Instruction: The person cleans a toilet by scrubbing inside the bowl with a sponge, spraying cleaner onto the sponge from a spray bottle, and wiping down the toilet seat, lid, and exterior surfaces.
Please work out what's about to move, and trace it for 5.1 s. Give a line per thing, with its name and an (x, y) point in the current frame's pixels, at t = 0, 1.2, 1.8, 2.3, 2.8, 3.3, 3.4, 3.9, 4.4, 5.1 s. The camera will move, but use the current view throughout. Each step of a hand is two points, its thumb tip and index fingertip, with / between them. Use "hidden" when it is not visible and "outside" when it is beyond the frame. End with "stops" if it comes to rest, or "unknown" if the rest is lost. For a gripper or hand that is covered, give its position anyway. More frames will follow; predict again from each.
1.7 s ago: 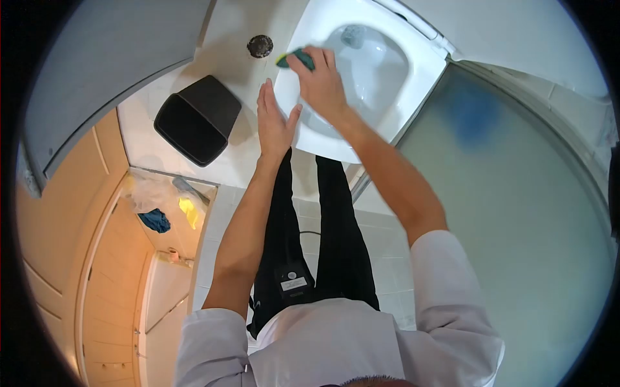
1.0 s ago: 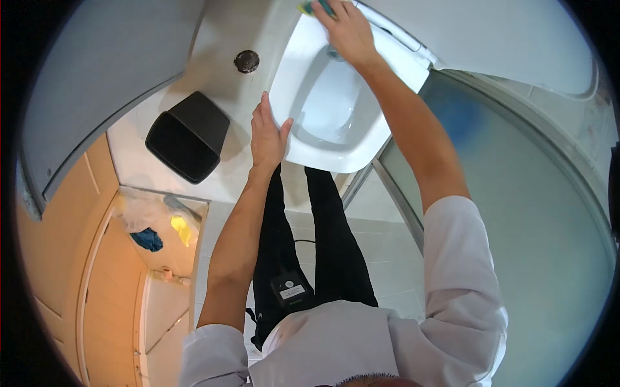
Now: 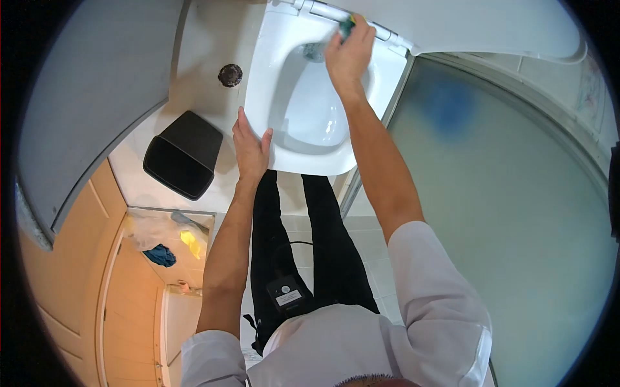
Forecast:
yellow and green sponge: (347, 27) (285, 16) (275, 2) (317, 184) (231, 196) (218, 183) (219, 184) (218, 123) (309, 109) (334, 110)
blue spray bottle: hidden hidden hidden hidden hidden hidden hidden (324, 66) (365, 157) (381, 168)
left hand: (268, 128)/(240, 106) (266, 128)/(237, 107) (266, 130)/(238, 108) (302, 148)/(310, 136) (195, 169)/(227, 144) (185, 154)/(210, 130) (186, 154)/(212, 131) (175, 100)/(214, 69) (286, 66)/(328, 56) (317, 67)/(356, 61)
right hand: (340, 32)/(355, 15) (305, 23)/(292, 8) (294, 23)/(279, 12) (309, 175)/(310, 162) unknown

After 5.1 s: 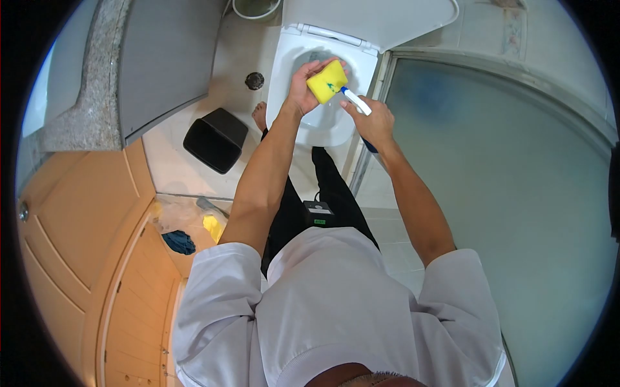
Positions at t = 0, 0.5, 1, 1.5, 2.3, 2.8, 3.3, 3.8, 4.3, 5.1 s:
yellow and green sponge: (327, 81) (321, 83) (321, 87) (321, 84) (277, 80) (250, 79) (324, 20) (408, 50) outside (367, 43)
blue spray bottle: (367, 129) (366, 129) (366, 131) (365, 130) (68, 114) (75, 117) (69, 119) stops
left hand: (316, 57)/(338, 55) (313, 62)/(332, 56) (316, 70)/(332, 59) (315, 69)/(331, 56) (278, 85)/(279, 75) (249, 80)/(248, 76) (321, 21)/(315, 16) (371, 60)/(378, 44) (284, 73)/(282, 67) (290, 67)/(274, 55)
right hand: (342, 100)/(352, 105) (336, 99)/(347, 104) (332, 102)/(344, 103) (333, 103)/(345, 102) (34, 157)/(36, 140) (60, 143)/(57, 94) (382, 13)/(390, 5) (414, 47)/(415, 42) outside (366, 42)/(366, 38)

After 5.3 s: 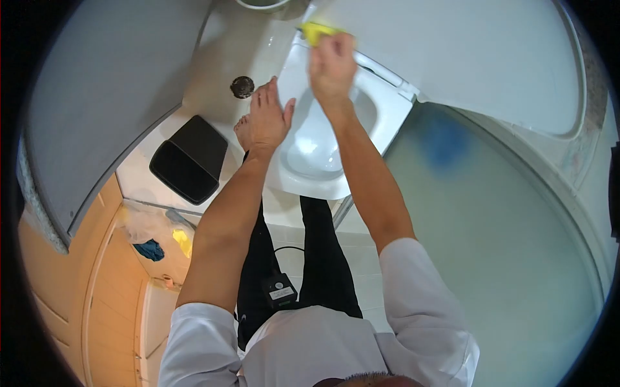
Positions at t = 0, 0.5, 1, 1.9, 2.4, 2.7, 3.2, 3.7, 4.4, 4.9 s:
yellow and green sponge: (320, 34) (484, 87) (427, 97) (508, 97) (497, 0) (351, 31) (430, 162) (419, 193) (273, 72) (292, 118)
white toilet lid: (465, 53) (465, 53) (465, 53) (465, 53) (465, 53) (465, 53) (486, 74) (347, 162) (332, 133) (332, 133)
right hand: (330, 47)/(331, 41) (465, 82)/(486, 80) (420, 97)/(423, 87) (502, 91)/(516, 93) outside (343, 44)/(333, 37) (433, 160)/(438, 154) (430, 190)/(429, 181) (284, 76)/(271, 69) (296, 123)/(293, 114)

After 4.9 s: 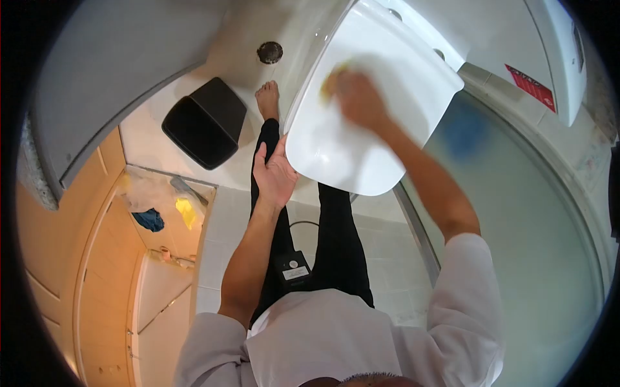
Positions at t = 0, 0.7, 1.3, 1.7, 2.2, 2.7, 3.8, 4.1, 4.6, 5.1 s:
yellow and green sponge: (335, 81) (298, 155) (374, 70) (391, 89) (378, 108) (364, 161) (444, 41) outside (428, 27) (455, 57)
white toilet lid: (368, 104) (371, 108) (360, 110) (357, 111) (357, 102) (362, 96) (388, 101) stops
left hand: (263, 139)/(295, 126) (258, 138)/(294, 128) (284, 132)/(294, 125) (287, 129)/(293, 123) (292, 127)/(288, 120) (314, 113)/(285, 104) (370, 36)/(348, 19) (374, 39)/(353, 20) (376, 39)/(356, 19) (383, 38)/(363, 20)
right hand: (340, 87)/(337, 77) (309, 159)/(298, 150) (361, 97)/(358, 84) (388, 101)/(385, 83) (378, 125)/(375, 103) (357, 159)/(369, 138) (426, 27)/(424, 28) outside/(388, 4) (426, 30)/(424, 25) (453, 63)/(455, 51)

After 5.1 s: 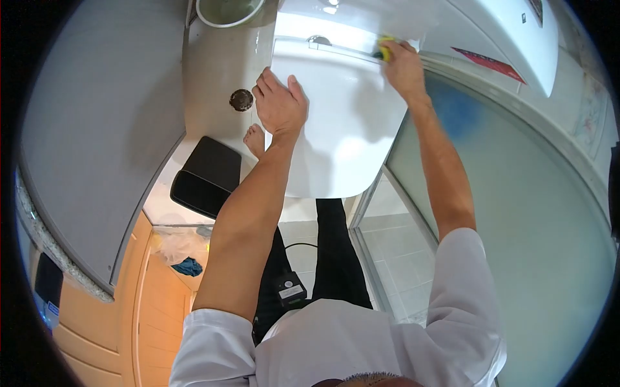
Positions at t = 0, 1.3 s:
yellow and green sponge: (386, 47) (342, 35)
right hand: (386, 55)/(383, 41) (348, 38)/(345, 34)

